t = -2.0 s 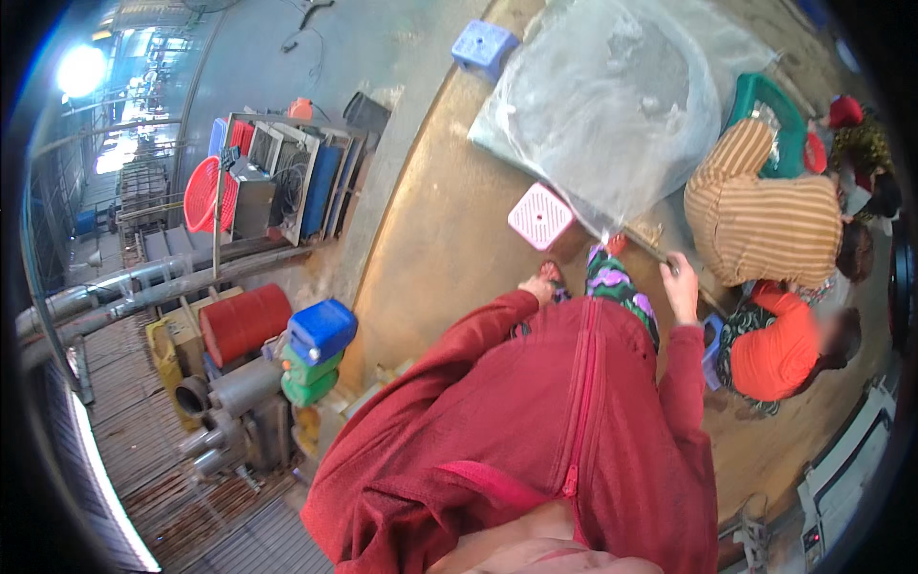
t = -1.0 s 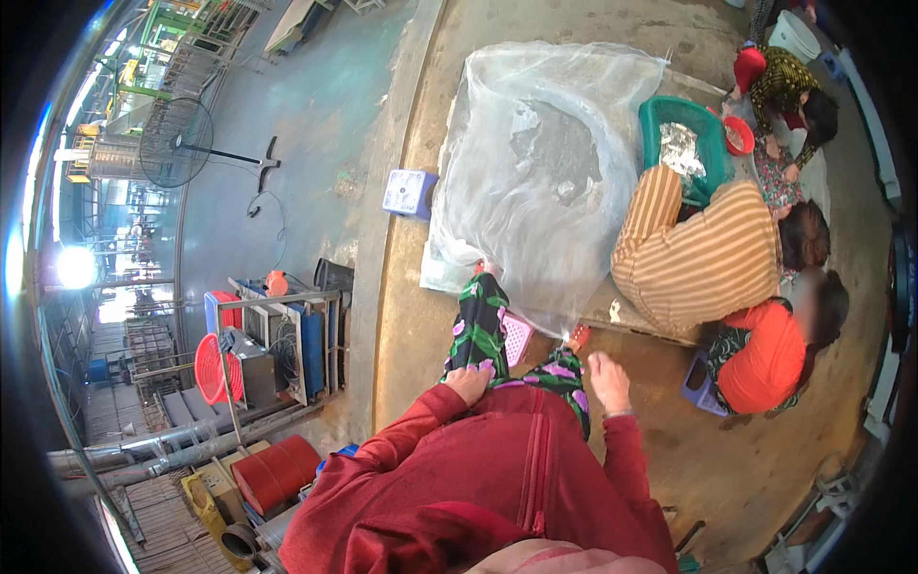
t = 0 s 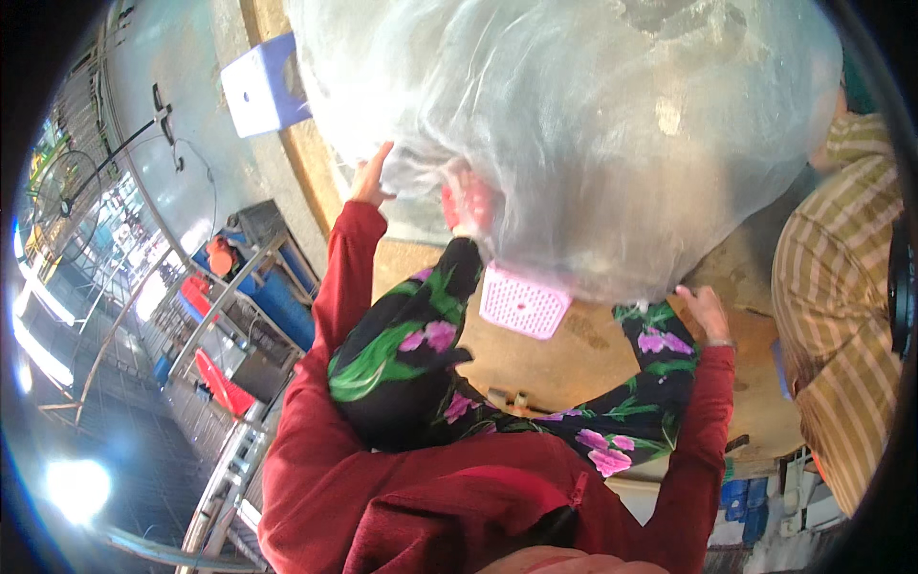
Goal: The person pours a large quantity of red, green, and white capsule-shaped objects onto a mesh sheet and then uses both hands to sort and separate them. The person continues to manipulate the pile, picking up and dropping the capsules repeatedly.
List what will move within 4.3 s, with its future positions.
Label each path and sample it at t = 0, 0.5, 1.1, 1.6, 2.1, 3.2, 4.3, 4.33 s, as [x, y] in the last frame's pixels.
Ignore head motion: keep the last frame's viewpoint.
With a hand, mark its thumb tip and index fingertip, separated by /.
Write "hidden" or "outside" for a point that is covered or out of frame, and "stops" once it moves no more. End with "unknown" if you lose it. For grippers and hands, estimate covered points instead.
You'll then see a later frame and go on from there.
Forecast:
translucent white mesh sheet: [567, 122] [514, 101] [356, 363] [331, 325] [317, 382] [333, 463] [361, 445] [362, 444]
left hand: [403, 171]/[371, 139] [349, 107]/[348, 102] [249, 248]/[200, 235] [237, 252]/[206, 223] [223, 273]/[189, 251] [221, 294]/[185, 272] [224, 306]/[185, 287] [225, 306]/[186, 287]
right hand: [679, 289]/[693, 301] [694, 253]/[699, 264] [750, 382]/[783, 331] [776, 357]/[815, 302] [771, 388]/[815, 322] [729, 383]/[761, 307] [736, 391]/[777, 310] [737, 390]/[777, 310]

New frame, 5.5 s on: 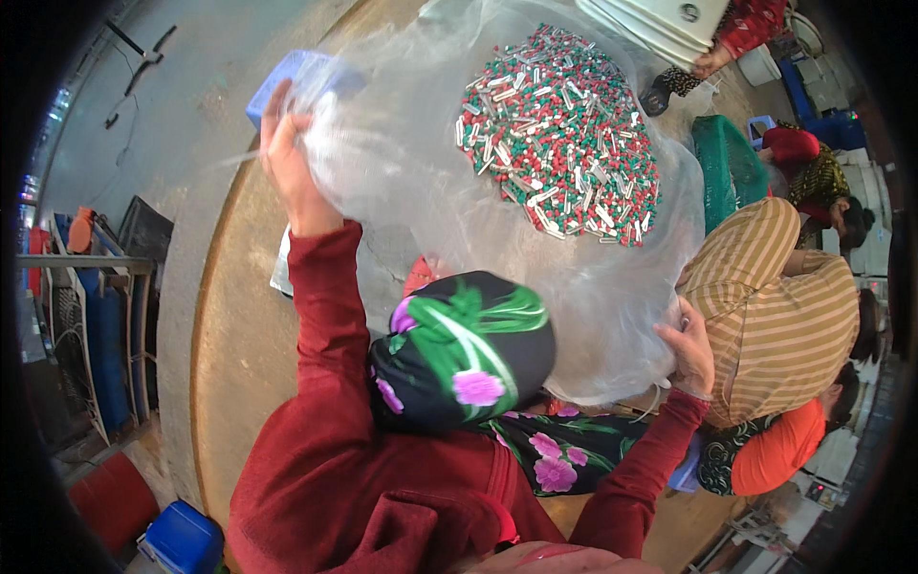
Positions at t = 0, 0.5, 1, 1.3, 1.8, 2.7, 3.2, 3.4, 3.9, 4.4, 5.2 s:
translucent white mesh sheet: [516, 187] [525, 223] [545, 212] [514, 223] [576, 186] stops
handful of silver metal clips: hidden hidden hidden hidden hidden [627, 209] [680, 209] [665, 231] [614, 215] [635, 192] [653, 180]
handful of silver metal clips: hidden hidden hidden hidden hidden hidden [632, 137] [625, 157] [608, 179] hidden hidden
left hand: [307, 116]/[295, 79] [278, 40]/[264, 7] unknown
right hand: [663, 327]/[664, 299] [735, 237]/[745, 215] [718, 309]/[715, 297] [617, 383]/[627, 375] [606, 191]/[613, 181] [619, 192]/[614, 191] [695, 197]/[684, 192] [665, 211]/[660, 210] [609, 212]/[607, 212] [642, 178]/[632, 168] [646, 187]/[640, 176]

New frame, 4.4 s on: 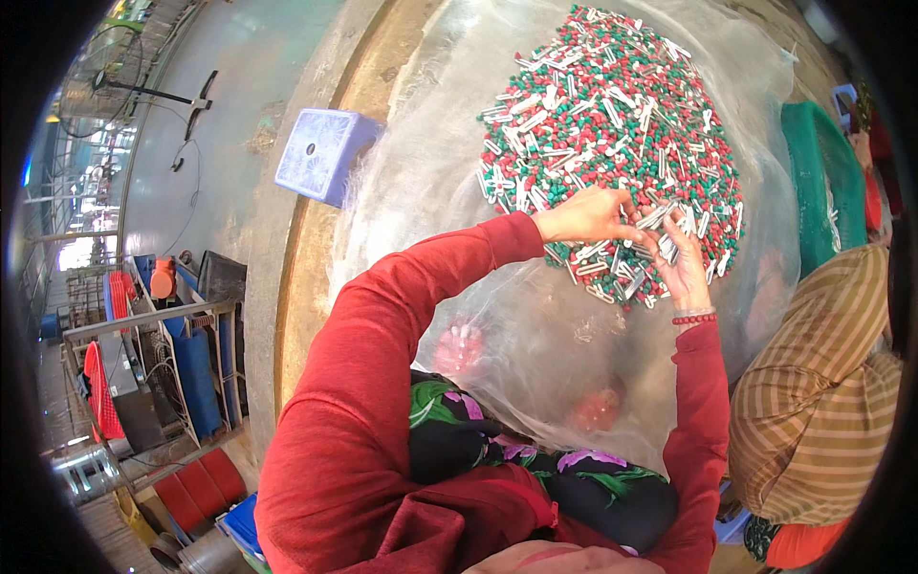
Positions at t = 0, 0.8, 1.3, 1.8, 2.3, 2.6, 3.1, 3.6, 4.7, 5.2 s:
handful of silver metal clips: [663, 237] [690, 212] [717, 278] [635, 261] [694, 280] [650, 275] [669, 295] [690, 229] [675, 247] [650, 292]
handful of silver metal clips: hidden hidden [557, 201] [582, 214] [615, 224] [630, 229] [625, 283] [594, 234] [639, 215] [607, 202]
left hand: [641, 244]/[631, 218] [653, 240]/[642, 243] [581, 176]/[570, 219] [621, 195]/[614, 222] [629, 255]/[626, 245] [646, 247]/[627, 237] [623, 277]/[610, 273] [635, 224]/[619, 244] [653, 233]/[631, 239] [616, 180]/[651, 193]
right hand: [669, 222]/[662, 206] [681, 224]/[677, 206] [723, 247]/[715, 249] [633, 267]/[638, 256] [706, 266]/[690, 269] [642, 260]/[646, 259] [659, 309]/[650, 296] [685, 222]/[691, 228] [673, 240]/[669, 223] [636, 293]/[646, 290]

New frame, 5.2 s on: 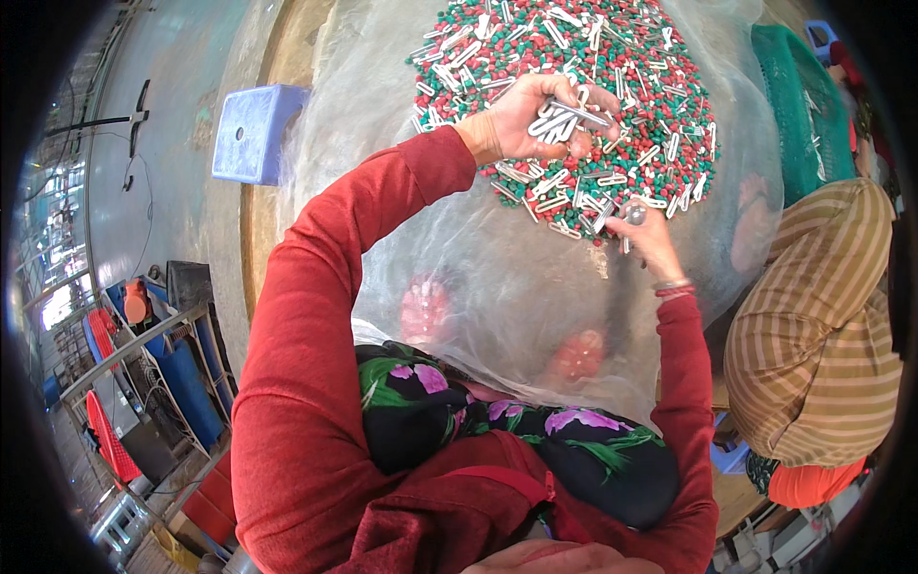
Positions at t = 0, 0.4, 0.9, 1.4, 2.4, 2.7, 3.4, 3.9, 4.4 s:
handful of silver metal clips: [561, 119] [573, 149] [602, 114] [627, 185] hidden hidden hidden hidden hidden
handful of silver metal clips: hidden hidden hidden hidden hidden hidden [618, 176] [600, 140] [620, 181]
left hand: [568, 93]/[613, 104] [620, 145]/[604, 159] [607, 137]/[591, 142] [605, 190]/[640, 165] [575, 160]/[574, 146] [577, 208]/[594, 203] [603, 153]/[599, 156] [581, 115]/[594, 115] [544, 164]/[537, 158]
right hand: [612, 217]/[623, 213] [596, 209]/[599, 210] [639, 190]/[624, 174] [654, 148]/[613, 131] [734, 106]/[729, 94] [651, 173]/[645, 147] [620, 173]/[623, 171] [612, 145]/[610, 133] [610, 183]/[611, 175]

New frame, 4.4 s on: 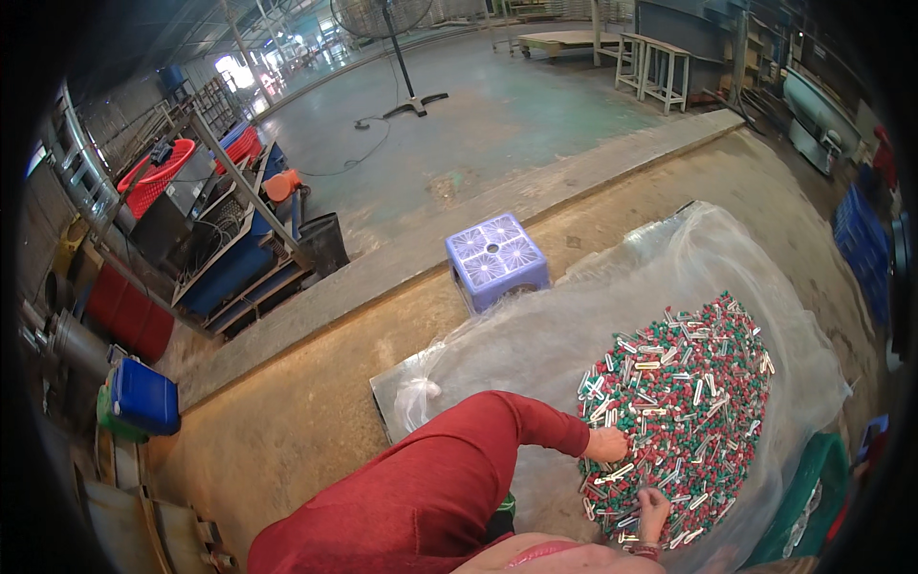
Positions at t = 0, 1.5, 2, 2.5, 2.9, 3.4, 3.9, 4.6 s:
handful of silver metal clips: [645, 499] [626, 491] [640, 468] [630, 493] [633, 510] [648, 493] [667, 517] [606, 487]
left hand: [613, 457]/[612, 451] [633, 438]/[625, 446] [656, 444]/[656, 435] [601, 440]/[604, 441] [607, 467]/[608, 459] [659, 465]/[657, 473] [605, 463]/[614, 447] [605, 431]/[603, 425]
right hand: [638, 497]/[643, 493] [624, 488]/[627, 485] [651, 466]/[647, 455] [637, 490]/[647, 474] [637, 501]/[645, 484] [660, 491]/[658, 481] [682, 498]/[685, 478] [597, 484]/[608, 478]

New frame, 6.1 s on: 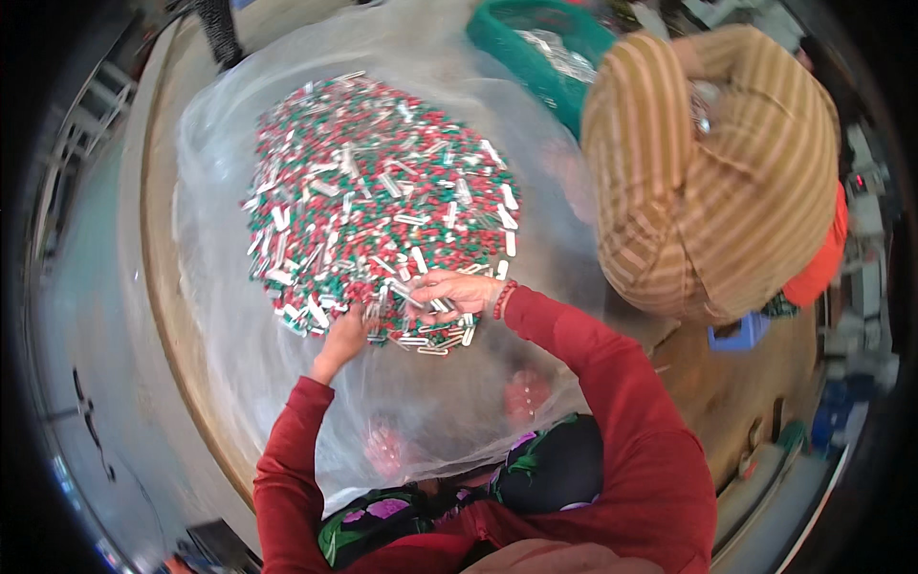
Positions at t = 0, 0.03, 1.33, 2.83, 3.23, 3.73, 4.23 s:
handful of silver metal clips: [425, 298] [429, 296] [441, 241] hidden hidden hidden hidden
small bunch of silver metal clips: hidden hidden hidden [372, 260] [400, 273] [416, 276] [410, 281]
left hand: [377, 321]/[366, 306] [384, 324]/[372, 306] [382, 277]/[383, 260] [384, 288]/[382, 268] [396, 292]/[393, 262] [365, 275]/[368, 248] [398, 289]/[394, 278]
right hand: [413, 296]/[411, 306] [419, 300]/[415, 310] [443, 211]/[421, 216] [444, 202]/[428, 197] [408, 281]/[397, 274] [421, 283]/[412, 241] [411, 287]/[401, 275]

